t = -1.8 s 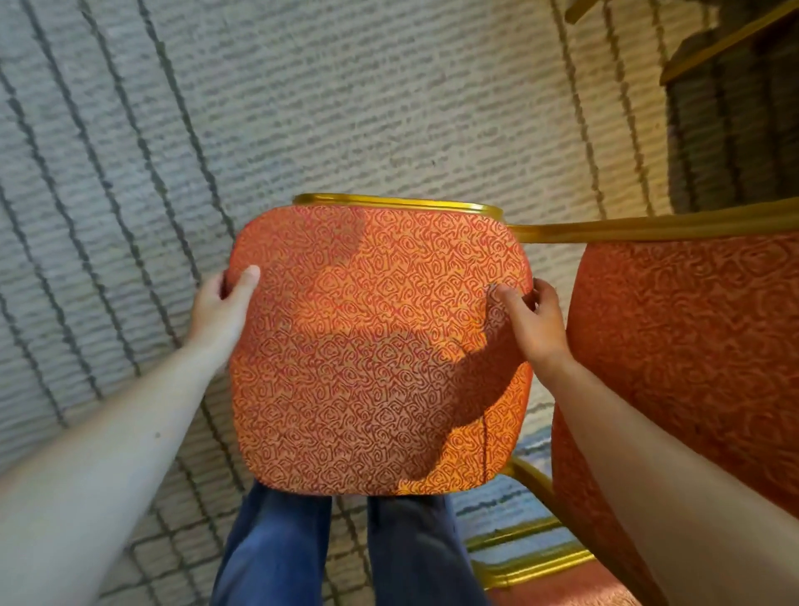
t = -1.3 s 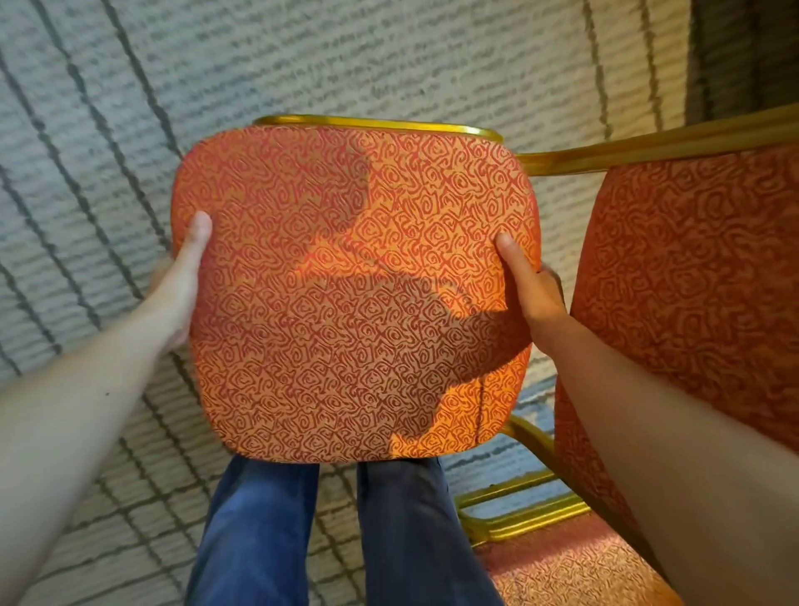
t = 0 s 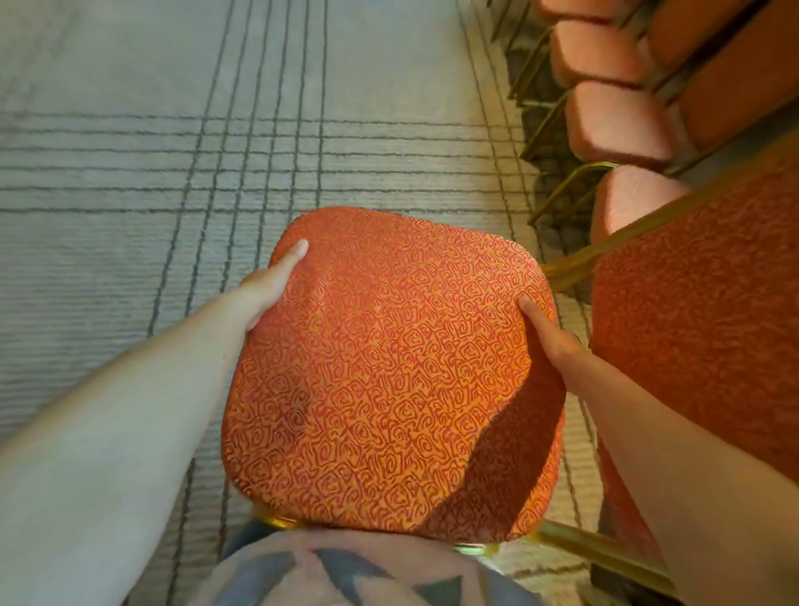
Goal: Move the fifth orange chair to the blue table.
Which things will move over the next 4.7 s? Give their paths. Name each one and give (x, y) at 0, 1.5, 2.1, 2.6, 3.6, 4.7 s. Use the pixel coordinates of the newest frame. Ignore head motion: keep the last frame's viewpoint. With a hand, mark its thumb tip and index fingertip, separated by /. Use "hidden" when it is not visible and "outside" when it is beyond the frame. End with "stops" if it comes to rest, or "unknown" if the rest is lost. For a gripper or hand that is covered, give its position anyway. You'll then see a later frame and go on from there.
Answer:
orange banquet chair with gold frame: (474, 381) (351, 25) outside outside outside outside
left hand: (309, 239)/(303, 279) outside outside outside outside outside
right hand: (518, 296)/(522, 332) outside/(383, 6) outside outside outside outside

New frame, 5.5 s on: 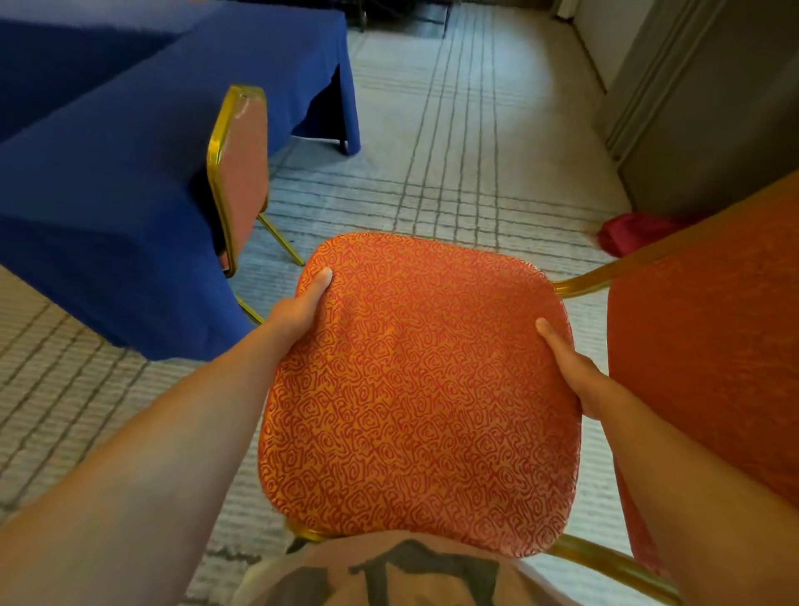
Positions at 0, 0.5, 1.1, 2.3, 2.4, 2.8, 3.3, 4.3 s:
orange banquet chair with gold frame: (499, 400) (439, 251) (420, 153) (394, 193) (394, 197) (396, 199) (396, 184) (396, 183)
left hand: (329, 265)/(312, 301) (312, 136)/(297, 179) (322, 56)/(311, 94) (335, 141)/(329, 159) (336, 145)/(330, 164) (339, 145)/(331, 164) (344, 149)/(339, 155) (366, 80)/(362, 93)
right hand: (539, 312)/(535, 344) (454, 166)/(461, 210) (430, 83)/(438, 118) (400, 152)/(407, 171) (400, 155)/(407, 176) (404, 162)/(413, 177) (396, 155)/(404, 158) (402, 88)/(408, 94)

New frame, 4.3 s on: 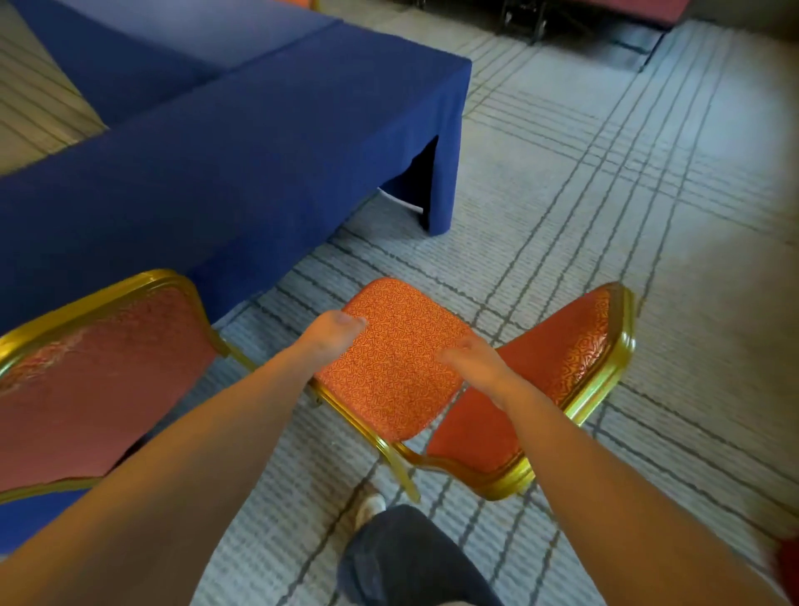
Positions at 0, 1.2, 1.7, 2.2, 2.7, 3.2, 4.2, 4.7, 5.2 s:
orange banquet chair with gold frame: (431, 381) (431, 381) (437, 376) (435, 378) (434, 374) (412, 341) (324, 262) (322, 239) (275, 213)
left hand: (365, 315)/(358, 324) (425, 384)/(435, 401) (438, 412)/(439, 433) (447, 431)/(431, 463) (442, 423)/(431, 462) (411, 387)/(407, 426) (266, 268)/(257, 307) (259, 240)/(240, 266) (233, 224)/(229, 246)
right hand: (436, 352)/(457, 342) (508, 323)/(510, 321) (515, 331)/(520, 328) (510, 340)/(516, 336) (505, 336)/(521, 338) (481, 305)/(493, 316) (328, 207)/(338, 212) (318, 197)/(333, 203) (263, 194)/(279, 195)

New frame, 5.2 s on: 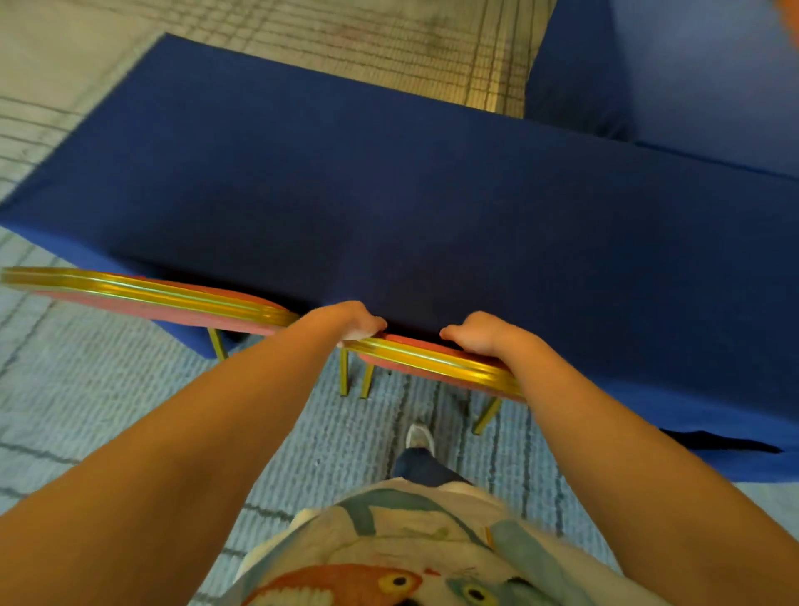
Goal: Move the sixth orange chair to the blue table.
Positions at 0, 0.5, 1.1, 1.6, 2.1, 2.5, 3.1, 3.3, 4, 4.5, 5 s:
orange banquet chair with gold frame: (424, 360) (397, 412) (397, 412) hidden hidden hidden hidden hidden hidden hidden hidden
left hand: (384, 322)/(357, 334) (221, 295)/(227, 307) outside outside unknown
right hand: (439, 333)/(456, 345) (291, 297)/(300, 284) outside outside outside unknown

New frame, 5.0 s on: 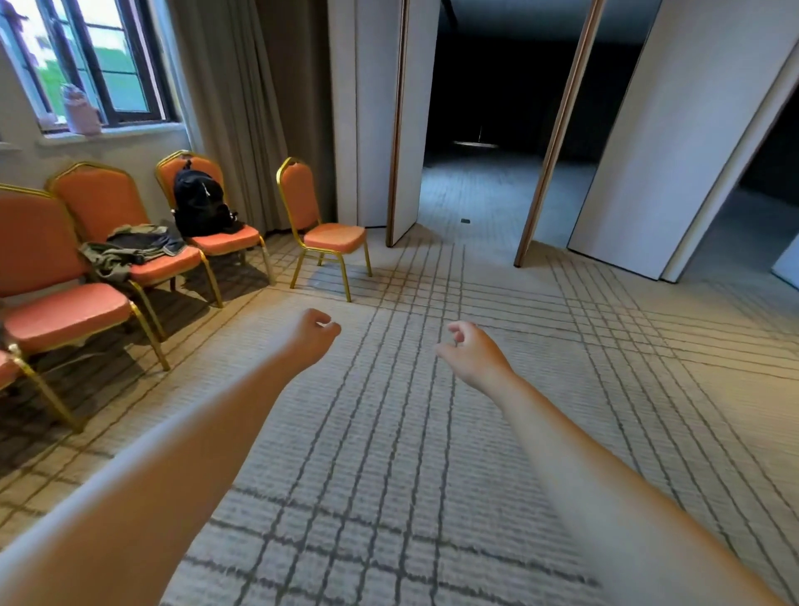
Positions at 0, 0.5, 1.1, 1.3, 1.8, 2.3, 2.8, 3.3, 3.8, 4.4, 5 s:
left hand: (338, 320)/(327, 316) (373, 238)/(366, 242) (382, 205)/(381, 210) (384, 194)/(383, 199) (383, 180)/(379, 183) (368, 178)/(367, 181) (348, 169)/(349, 171) (337, 176)/(335, 181) (337, 187)/(337, 191) (341, 202)/(343, 205) (345, 230)/(348, 235)
right hand: (433, 340)/(446, 324) (430, 244)/(436, 238) (426, 204)/(429, 202) (424, 192)/(427, 191) (413, 176)/(414, 175) (391, 169)/(390, 169) (364, 164)/(361, 164) (339, 166)/(332, 168) (330, 176)/(323, 180) (317, 192)/(311, 197) (313, 219)/(307, 224)

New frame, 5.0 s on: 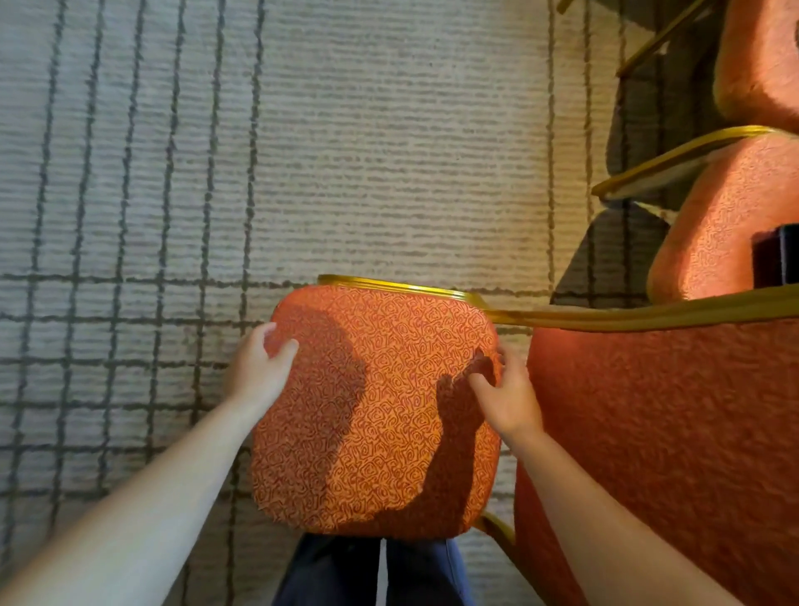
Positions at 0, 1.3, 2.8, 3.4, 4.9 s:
orange banquet chair with gold frame: (443, 419) (442, 402) (581, 605) (609, 422) outside
right hand: (470, 376)/(488, 348) (469, 376)/(477, 378) outside/(681, 355) outside/(682, 246) outside

